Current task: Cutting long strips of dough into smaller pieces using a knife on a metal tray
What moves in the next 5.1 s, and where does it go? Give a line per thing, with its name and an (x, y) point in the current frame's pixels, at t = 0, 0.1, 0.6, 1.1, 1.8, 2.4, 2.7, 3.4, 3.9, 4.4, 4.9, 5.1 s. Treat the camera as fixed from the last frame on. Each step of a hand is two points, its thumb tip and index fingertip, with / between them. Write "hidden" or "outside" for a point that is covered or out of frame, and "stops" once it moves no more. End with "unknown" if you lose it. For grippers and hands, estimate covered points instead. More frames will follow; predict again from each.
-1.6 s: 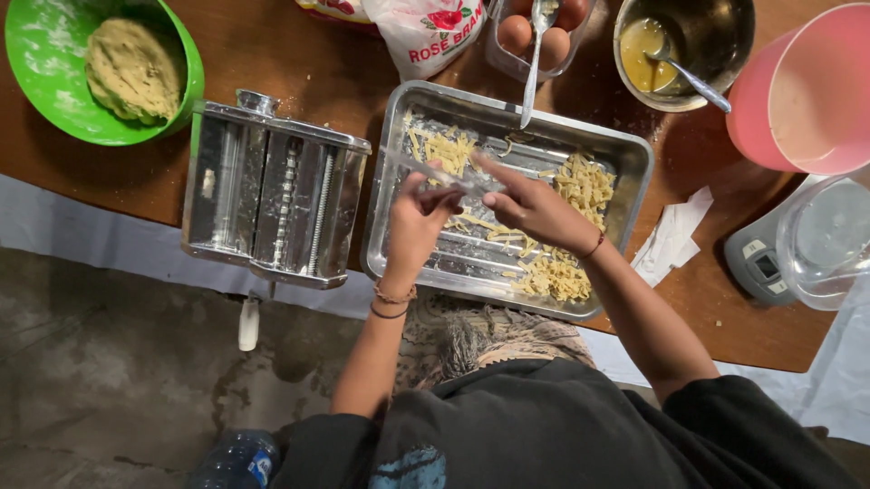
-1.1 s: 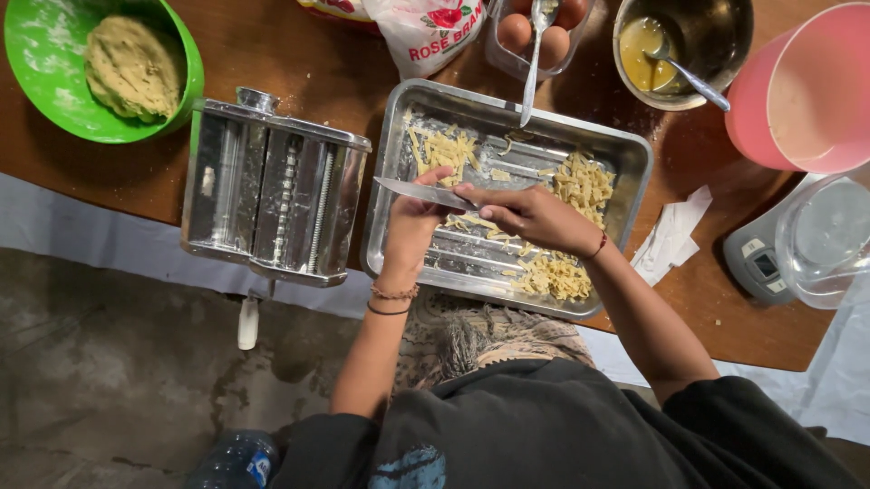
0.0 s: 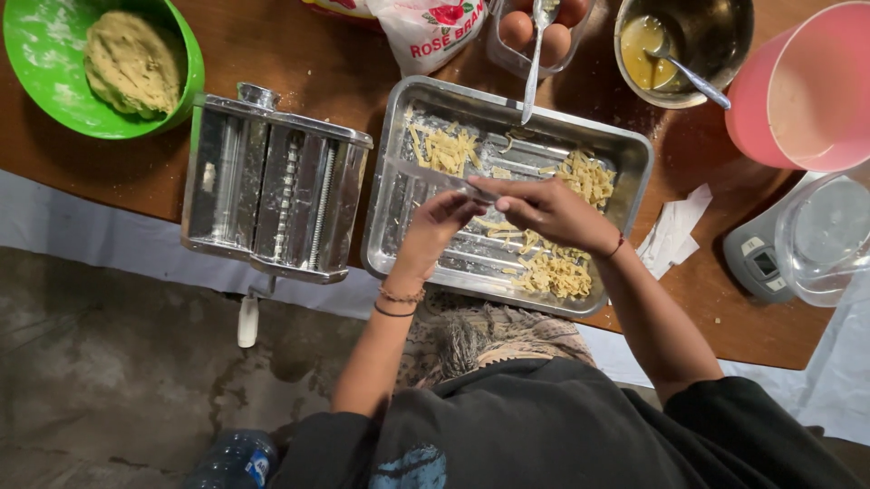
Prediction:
bunch of long dough strips: (489, 223) (491, 222) (485, 219) (482, 217) (471, 213) (473, 214) (478, 213) (484, 215) (491, 221) (484, 217) stops
left hand: (478, 207)/(478, 200) (476, 204)/(478, 193) (471, 208)/(471, 194) (466, 208)/(463, 200) (466, 203)/(464, 187) (465, 207)/(465, 188) (463, 199)/(462, 191) (485, 204)/(479, 192) (476, 203)/(486, 202) (474, 211)/(467, 203) (463, 208)/(462, 199) (465, 207)/(471, 204)
right hand: (497, 203)/(477, 187) (497, 195)/(479, 180) (490, 208)/(474, 179) (483, 206)/(474, 182) (470, 204)/(451, 185) (476, 206)/(455, 187) (486, 197)/(470, 181) (485, 205)/(468, 190) (493, 182)/(475, 164) (489, 206)/(469, 183) (481, 199)/(465, 181) (481, 189)/(466, 157)

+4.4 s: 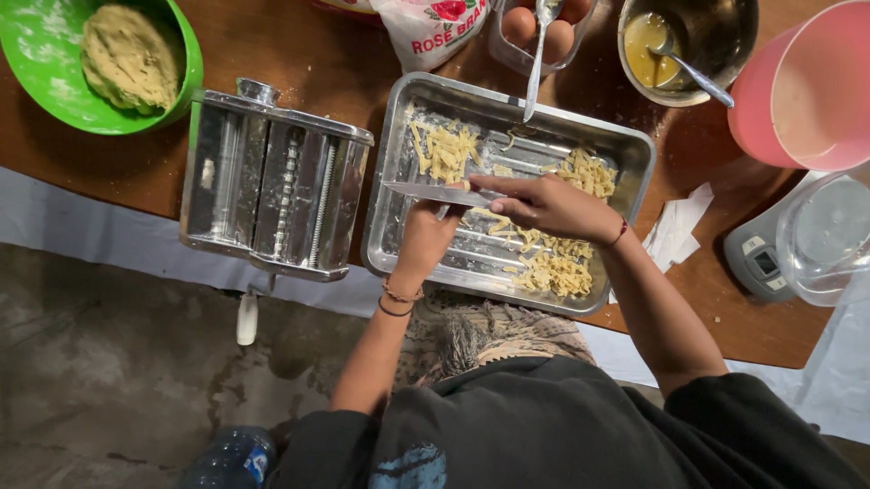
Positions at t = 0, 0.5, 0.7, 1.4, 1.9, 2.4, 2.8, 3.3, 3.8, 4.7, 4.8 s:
kitchen knife: (450, 196) (444, 188) (444, 175) (438, 185) (437, 187) (444, 172) (451, 181) (444, 193) (442, 161) stops
left hand: (475, 209)/(468, 200) (464, 205)/(464, 197) (466, 205)/(472, 202) (457, 197)/(458, 182) (461, 194)/(462, 180) (484, 202)/(483, 195) (477, 201)/(480, 200) (470, 203)/(468, 190) (461, 189)/(466, 185) (475, 197)/(483, 194) (471, 199)/(479, 194)
right hand: (491, 204)/(471, 181) (483, 197)/(467, 179) (483, 187)/(467, 154) (471, 198)/(451, 176) (481, 202)/(461, 182) (491, 194)/(471, 173) (492, 192)/(472, 173) (485, 199)/(467, 181) (481, 178)/(459, 152) (488, 170)/(466, 146) (490, 171)/(468, 143)

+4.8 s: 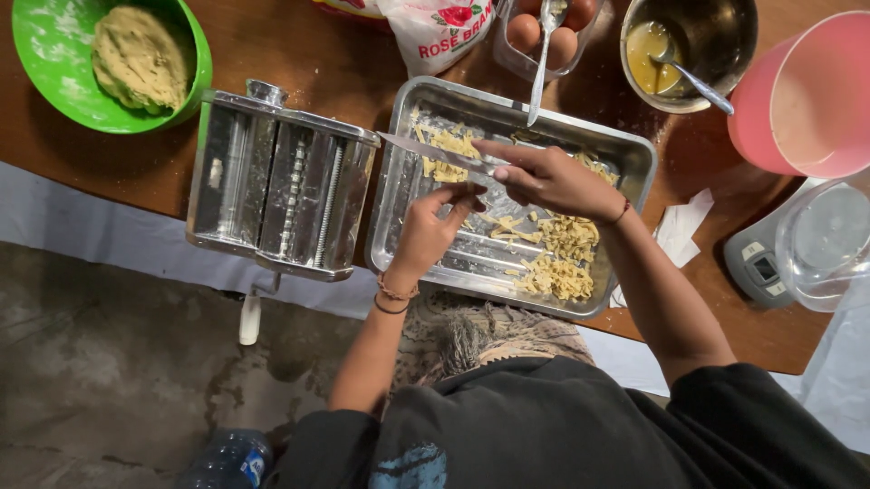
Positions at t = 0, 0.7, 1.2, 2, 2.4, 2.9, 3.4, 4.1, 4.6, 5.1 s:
kitchen knife: (453, 159) (452, 188) (453, 154) (450, 163) (464, 154) (501, 154) (460, 186) (453, 182) (451, 182) (453, 174)
right hand: (494, 173)/(472, 145) (488, 195)/(471, 182) (496, 172)/(471, 152) (492, 183)/(468, 161) (507, 167)/(478, 151) (537, 150)/(508, 175) (505, 191)/(480, 183) (492, 185)/(472, 179) (495, 191)/(471, 166) (496, 187)/(477, 147)

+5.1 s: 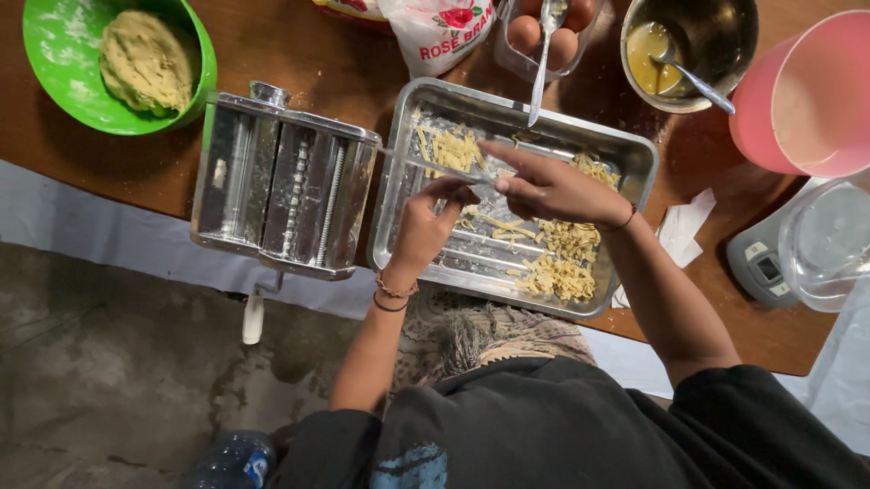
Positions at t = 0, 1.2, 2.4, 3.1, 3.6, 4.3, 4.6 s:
kitchen knife: (453, 173) (446, 187) (449, 190) (449, 166) (444, 184) (458, 153) (451, 187)
left hand: (468, 195)/(479, 192) (459, 194)/(462, 177) (470, 201)/(469, 189) (461, 190)/(471, 194) (460, 191)/(465, 193) (466, 191)/(476, 190) (464, 197)/(470, 198)
right hand: (495, 185)/(477, 146) (485, 197)/(460, 176) (490, 197)/(472, 174) (488, 184)/(469, 166) (482, 195)/(461, 176) (500, 168)/(478, 151) (491, 191)/(468, 176)

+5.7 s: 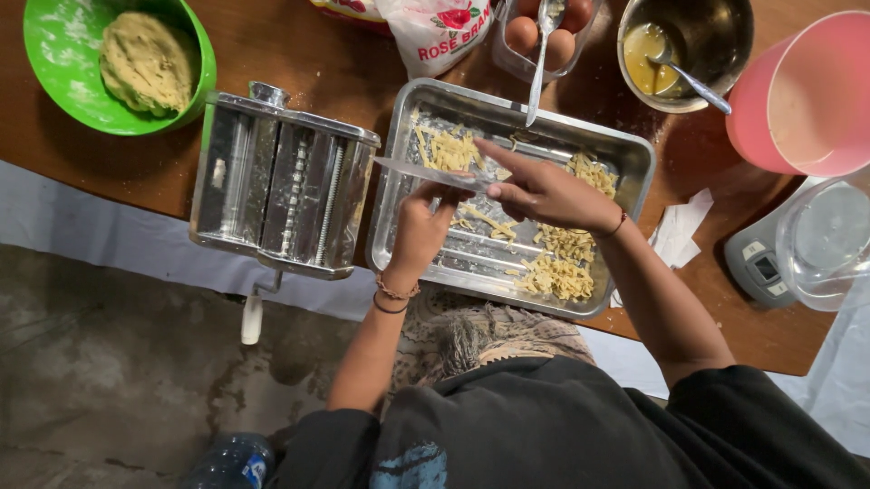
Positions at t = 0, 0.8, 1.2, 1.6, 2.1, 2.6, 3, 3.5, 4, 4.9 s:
kitchen knife: (447, 178) (451, 159) (459, 175) (448, 186) (448, 181) (441, 171) (450, 168) (445, 188) (443, 189) (448, 148)
right hand: (489, 191)/(475, 145) (496, 174)/(471, 158) (501, 179)/(475, 169) (487, 190)/(468, 174) (484, 189)/(464, 172) (482, 185)/(462, 170) (493, 182)/(472, 169) (484, 197)/(467, 176) (484, 198)/(463, 169) (493, 169)/(471, 147)

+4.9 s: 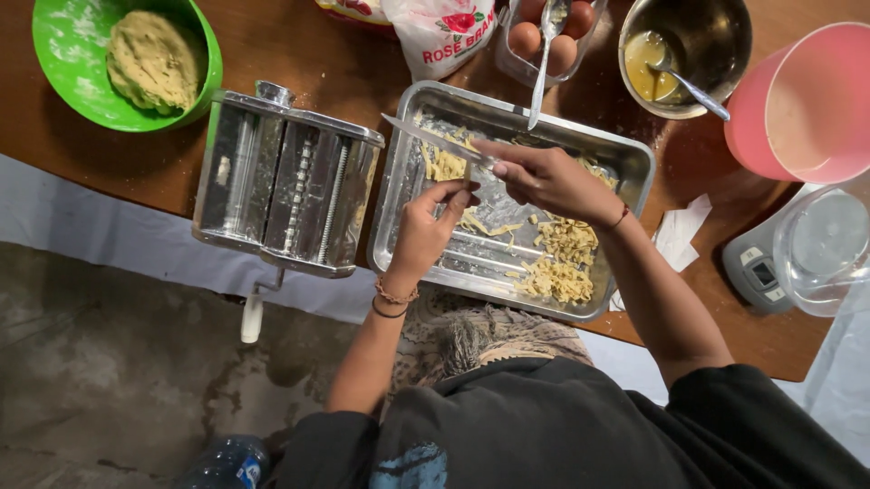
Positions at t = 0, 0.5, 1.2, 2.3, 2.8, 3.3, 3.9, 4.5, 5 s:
kitchen knife: (453, 148) (450, 185) (445, 189) (448, 193) (447, 186) (449, 189) (458, 192) (471, 180) (477, 169)
left hand: (470, 192)/(478, 188) (466, 200)/(466, 193) (463, 198)/(464, 191) (464, 196)/(469, 185) (466, 197)/(464, 187) (470, 197)/(470, 181) (487, 205)/(474, 170) (473, 204)/(466, 178) (465, 199)/(452, 167)
right hand: (496, 169)/(475, 148) (489, 193)/(470, 173) (482, 199)/(460, 176) (487, 198)/(472, 176) (485, 192)/(469, 173) (486, 193)/(465, 170) (507, 191)/(474, 191) (519, 185)/(485, 180) (515, 178)/(486, 175)

